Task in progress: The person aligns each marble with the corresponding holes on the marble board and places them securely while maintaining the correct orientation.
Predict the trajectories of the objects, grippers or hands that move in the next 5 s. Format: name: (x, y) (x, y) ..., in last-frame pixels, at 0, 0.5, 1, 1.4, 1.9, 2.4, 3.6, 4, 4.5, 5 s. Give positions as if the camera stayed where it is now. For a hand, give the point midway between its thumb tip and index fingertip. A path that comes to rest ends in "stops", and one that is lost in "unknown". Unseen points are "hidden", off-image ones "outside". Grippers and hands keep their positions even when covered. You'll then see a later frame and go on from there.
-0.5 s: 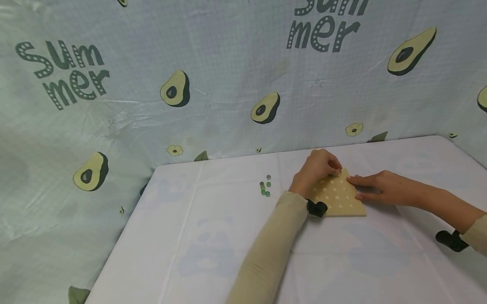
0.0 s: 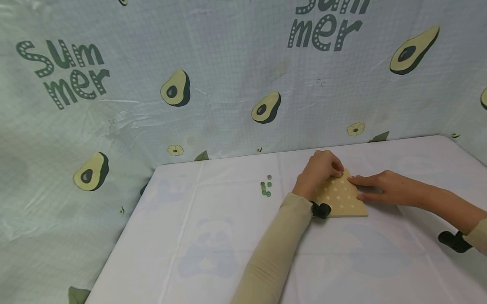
left hand: (338, 173) (340, 173) (298, 163) (269, 173) (267, 177) (266, 178) (267, 178) (267, 178) (268, 179) (271, 175)

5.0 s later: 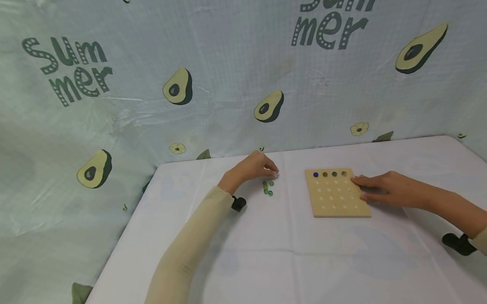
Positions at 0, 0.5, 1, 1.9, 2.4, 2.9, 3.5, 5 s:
clear gray glass marble: (277, 174) (282, 174) (291, 177) (300, 179) (306, 179) (310, 180) (315, 180) (315, 179)
left hand: (274, 175) (279, 176) (288, 177) (296, 180) (302, 181) (307, 181) (311, 182) (312, 180)

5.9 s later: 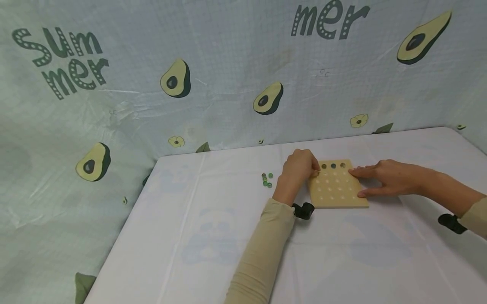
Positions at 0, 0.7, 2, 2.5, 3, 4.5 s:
dark amber glass marble: (264, 176) hidden (265, 176) (265, 175) (264, 173) (279, 175)
left hand: (315, 172) (287, 167) (260, 175) (262, 176) (261, 174) (276, 177)

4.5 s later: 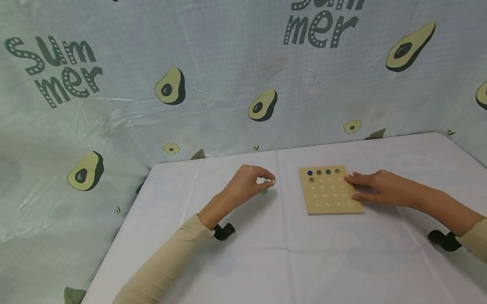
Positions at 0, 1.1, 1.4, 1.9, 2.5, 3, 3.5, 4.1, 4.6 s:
dark amber glass marble: (274, 181) (284, 184) (289, 183) (298, 182) (304, 179) (310, 179) (314, 178) (318, 176) (321, 175)
left hand: (271, 183) (281, 186) (286, 185) (295, 183) (301, 181) (307, 181) (311, 180) (315, 177) (319, 176)

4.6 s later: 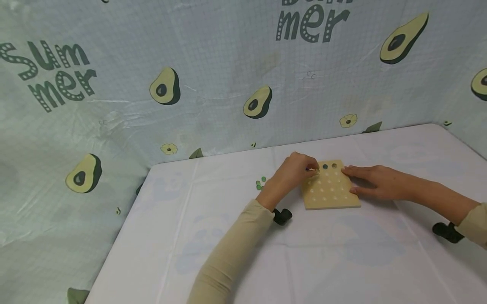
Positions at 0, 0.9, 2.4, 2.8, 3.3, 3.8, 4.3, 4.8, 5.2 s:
yellow-green glass marble: (258, 182) (258, 182) (258, 183) (258, 182) (256, 182) (252, 182) (251, 177) (264, 177) (276, 177)
left hand: (315, 172) (315, 172) (254, 182) (254, 183) (253, 183) (249, 183) (250, 180) (262, 179) (274, 179)

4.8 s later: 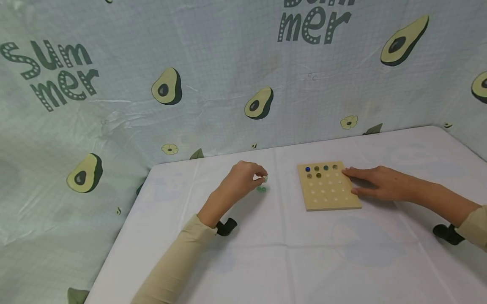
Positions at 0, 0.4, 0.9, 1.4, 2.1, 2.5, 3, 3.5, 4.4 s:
yellow-green glass marble: (265, 177) (277, 177) (292, 175) (302, 168) (318, 168) (325, 167) (326, 168) (328, 171) (328, 174)
left hand: (263, 179) (275, 179) (289, 177) (299, 170) (315, 170) (322, 169) (322, 168) (325, 170) (309, 168)

